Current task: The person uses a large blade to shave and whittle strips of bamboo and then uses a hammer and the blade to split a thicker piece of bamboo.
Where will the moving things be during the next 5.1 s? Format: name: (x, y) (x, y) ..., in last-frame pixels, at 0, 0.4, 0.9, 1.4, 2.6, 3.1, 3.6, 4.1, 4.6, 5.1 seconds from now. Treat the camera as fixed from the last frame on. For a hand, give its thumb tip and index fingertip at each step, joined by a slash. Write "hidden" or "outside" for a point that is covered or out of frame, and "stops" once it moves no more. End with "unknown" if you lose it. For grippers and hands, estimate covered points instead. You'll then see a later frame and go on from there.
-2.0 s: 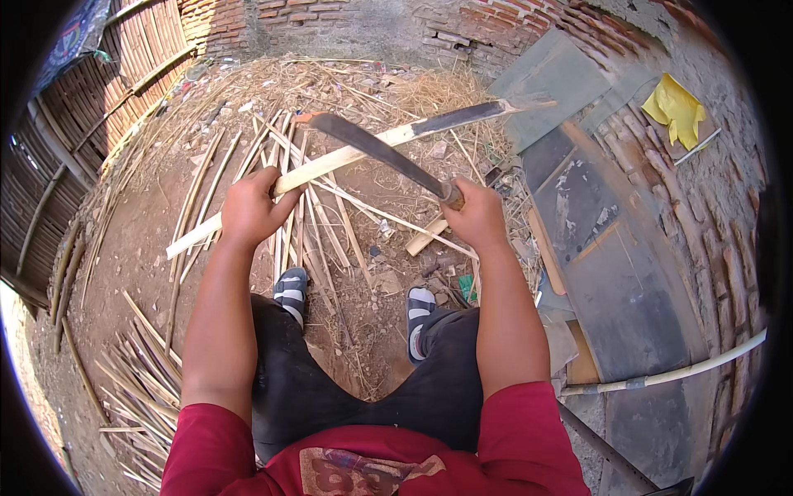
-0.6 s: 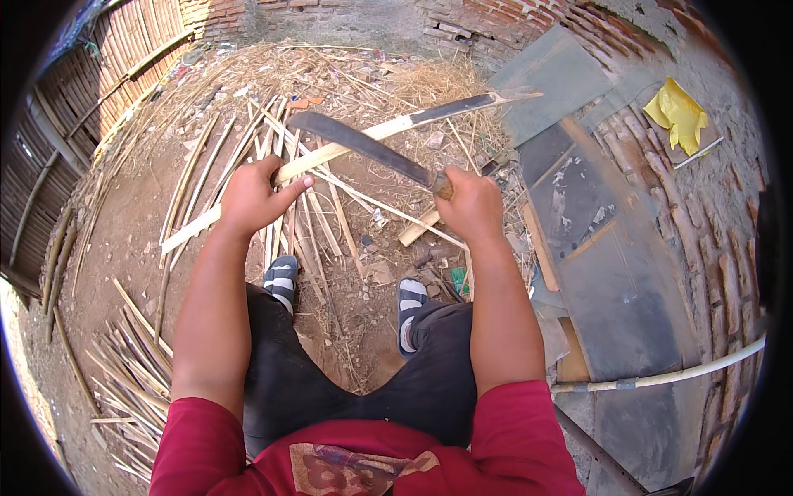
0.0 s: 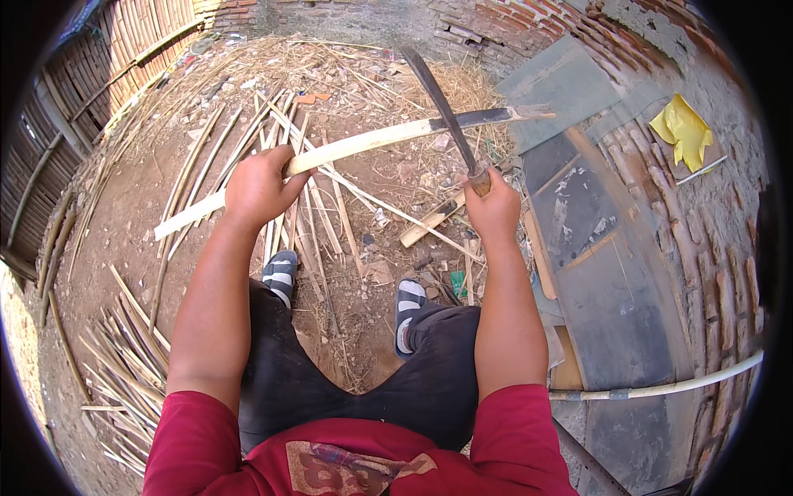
machete: (451, 120) (437, 125) (396, 145) (407, 138) (376, 140) (433, 116) (324, 186) (447, 116) (308, 178) (339, 158)
bamboo strip with a dark end: (351, 146) (351, 151) (368, 145) (359, 163) (340, 169) (319, 181) (286, 212) (274, 192) (286, 173) (313, 195)
left hand: (307, 173)/(288, 169) (300, 173)/(289, 163) (327, 177)/(305, 178) (321, 190)/(299, 189) (292, 233)/(262, 226) (267, 242)/(238, 240) (231, 250)/(205, 251) (198, 247)/(184, 239) (218, 236)/(208, 227) (247, 239)/(229, 251)
right hand: (463, 188)/(476, 184) (453, 184)/(464, 183) (428, 200)/(439, 192) (443, 194)/(449, 186) (425, 199)/(431, 186) (435, 188)/(437, 177) (408, 209)/(413, 196) (453, 189)/(461, 182) (387, 221)/(391, 200) (407, 208)/(412, 191)

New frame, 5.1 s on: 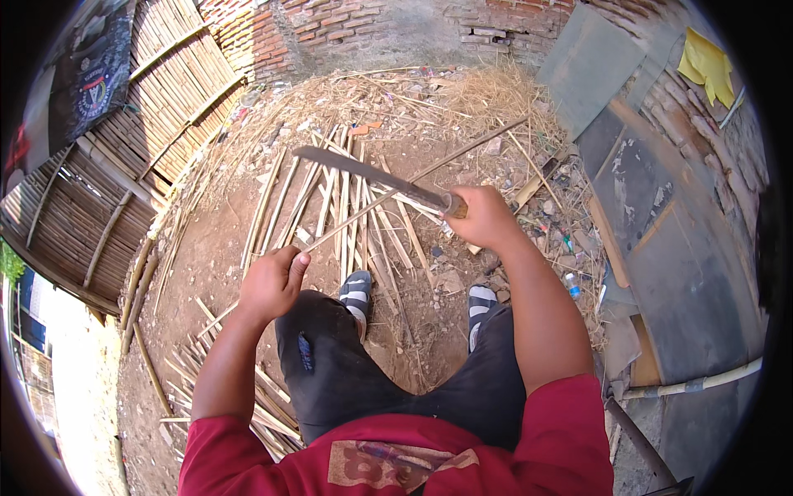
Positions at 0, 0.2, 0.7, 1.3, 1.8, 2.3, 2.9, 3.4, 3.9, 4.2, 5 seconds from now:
machete: (382, 177) (431, 135) (552, 148) (523, 166) (517, 176) (535, 177) (521, 180) (486, 146) (501, 154) (509, 191) (372, 193)
bamboo strip with a dark end: (362, 212) (365, 216) (215, 248) hidden hidden hidden hidden hidden hidden hidden hidden
pale bamboo strip: hidden hidden hidden hidden hidden (350, 229) (348, 218) (340, 235) (333, 254) (332, 250) (325, 220)
left hand: (307, 254)/(296, 266) (309, 255)/(298, 269) (205, 325)/(211, 338) (263, 448)/(268, 460) (279, 357)/(282, 365) (356, 300)/(345, 297) (352, 302)/(340, 299) (324, 327)/(327, 329) (305, 347)/(309, 349) (312, 330)/(303, 333) (276, 334)/(279, 352)
right hand: (450, 212)/(455, 196) (463, 201)/(469, 185) (531, 186)/(536, 191) (512, 204)/(518, 207) (510, 211)/(519, 217) (529, 209)/(539, 217) (518, 217)/(527, 223) (480, 186)/(491, 194) (492, 217)/(508, 224) (500, 250)/(513, 255) (416, 252)/(432, 236)

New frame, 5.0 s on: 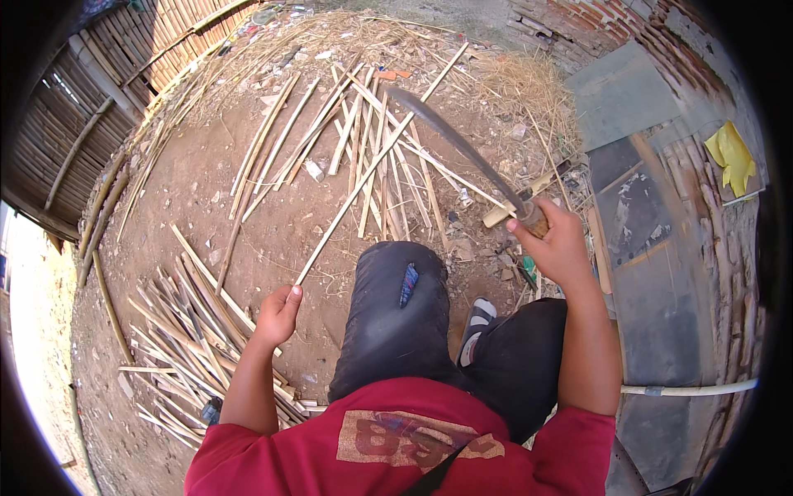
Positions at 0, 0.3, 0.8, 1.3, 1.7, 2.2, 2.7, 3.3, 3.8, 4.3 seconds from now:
machete: (475, 156) (428, 185) (490, 168) (422, 229) (421, 230) (426, 238) (453, 194) (474, 175) (478, 162) (480, 169)
pale bamboo strip: (375, 164) (423, 188) (420, 233) (409, 233) (416, 228) (419, 232) (417, 230) (409, 235) (402, 240) (393, 241)
left hand: (299, 287)/(295, 307) (319, 320)/(299, 330) (337, 372)/(318, 383) (328, 372)/(316, 377) (335, 368)/(317, 371) (343, 361)/(319, 361) (336, 354)/(315, 357) (323, 360)/(304, 364) (312, 368)/(296, 370) (303, 371)/(288, 372)
right hand: (512, 228)/(525, 216) (493, 219)/(495, 198) (517, 222)/(515, 210) (483, 257)/(480, 246) (488, 249)/(487, 239) (490, 251)/(489, 240) (497, 236)/(495, 223) (510, 222)/(509, 209) (517, 220)/(512, 209) (518, 221)/(514, 207)

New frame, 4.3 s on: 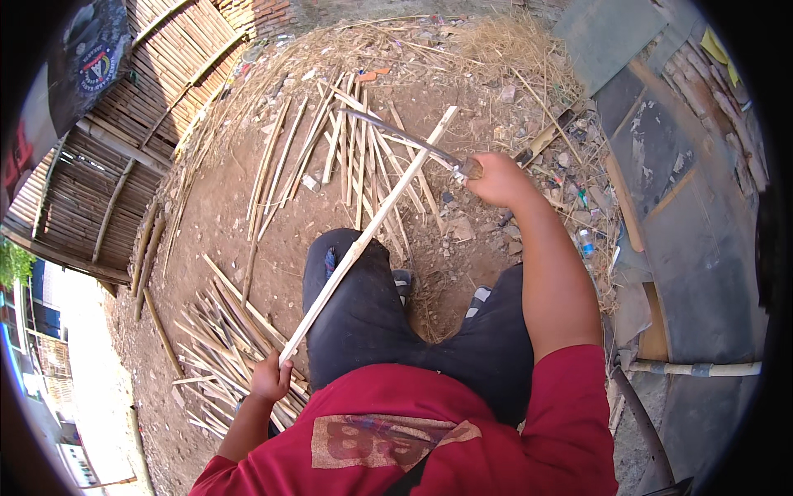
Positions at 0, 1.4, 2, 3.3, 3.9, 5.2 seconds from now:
machete: (415, 140) (367, 209) (382, 182) (384, 186) (356, 200) (377, 224)
pale bamboo strip: (368, 232) (361, 227) (368, 233) (368, 231) (355, 228) (386, 255)
left hand: (291, 360)/(281, 362) (296, 369)/(298, 379) (290, 358)/(293, 372) (289, 354)/(286, 366) (288, 356)/(287, 369) (305, 373)/(304, 386)
right hand: (473, 183)/(470, 169) (432, 220)/(433, 200) (447, 207)/(446, 195) (440, 218)/(437, 206) (430, 217)/(422, 202) (455, 206)/(449, 192)

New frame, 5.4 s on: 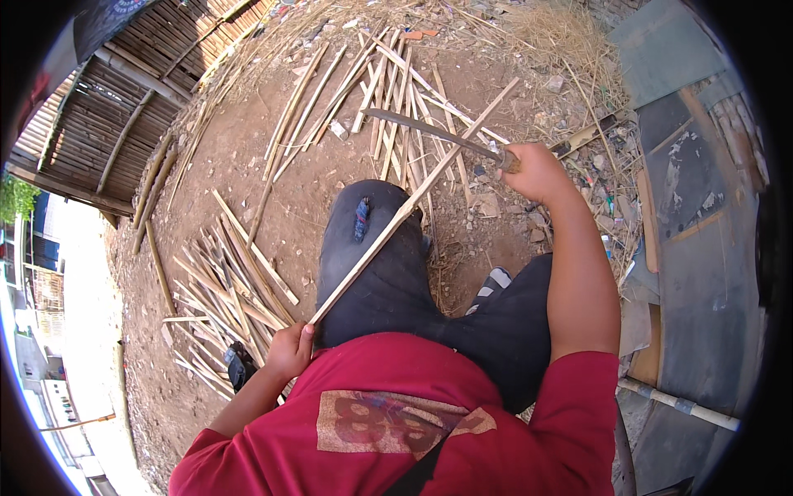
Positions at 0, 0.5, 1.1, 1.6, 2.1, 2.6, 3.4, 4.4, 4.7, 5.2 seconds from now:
machete: (447, 136) (464, 111) (430, 153) (482, 99) (494, 89) (500, 93) (394, 180) (390, 160) (409, 130) (449, 102)
pale bamboo strip: (408, 207) (411, 211) (411, 208) (405, 198) (406, 200) (412, 203) (412, 149) (432, 113) (407, 116) (431, 136)
left hand: (312, 326)/(306, 340) (309, 326)/(304, 339) (310, 325)/(305, 337) (307, 322)/(303, 336) (306, 322)/(301, 336) (305, 323)/(300, 335) (308, 291)/(312, 318) (321, 264)/(319, 298) (317, 271)/(321, 305) (318, 289)/(321, 321)
right hand: (501, 180)/(503, 166) (512, 163)/(517, 150) (494, 185)/(500, 171) (512, 163)/(516, 150) (518, 160)/(523, 152) (524, 159)/(533, 149) (479, 194)/(480, 180) (473, 179)/(475, 166) (476, 175)/(481, 162) (505, 157)/(508, 141)

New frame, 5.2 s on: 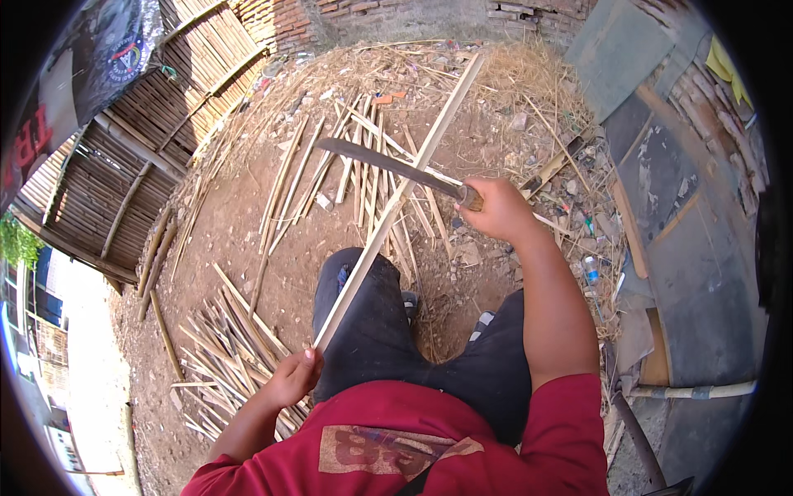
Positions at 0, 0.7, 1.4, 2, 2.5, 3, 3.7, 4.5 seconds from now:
machete: (405, 170) (364, 241) (365, 212) (361, 241) (394, 200) (445, 130) (486, 133) (492, 130)
pale bamboo strip: (395, 202) (408, 214) (379, 181) (397, 196) (398, 205) (370, 199) (269, 214) hidden
left hand: (310, 347)/(316, 375) (312, 341)/(302, 350) (302, 332)/(296, 343) (309, 343)/(312, 363) (310, 343)/(312, 370) (297, 348)/(302, 377) (261, 344)/(274, 363) (281, 381)/(283, 390)
right hand: (462, 210)/(463, 194) (438, 243)/(439, 224) (436, 235)/(438, 224) (440, 241)/(441, 227) (454, 229)/(456, 215) (472, 194)/(479, 183) (505, 188)/(519, 173) (502, 185)/(520, 178)

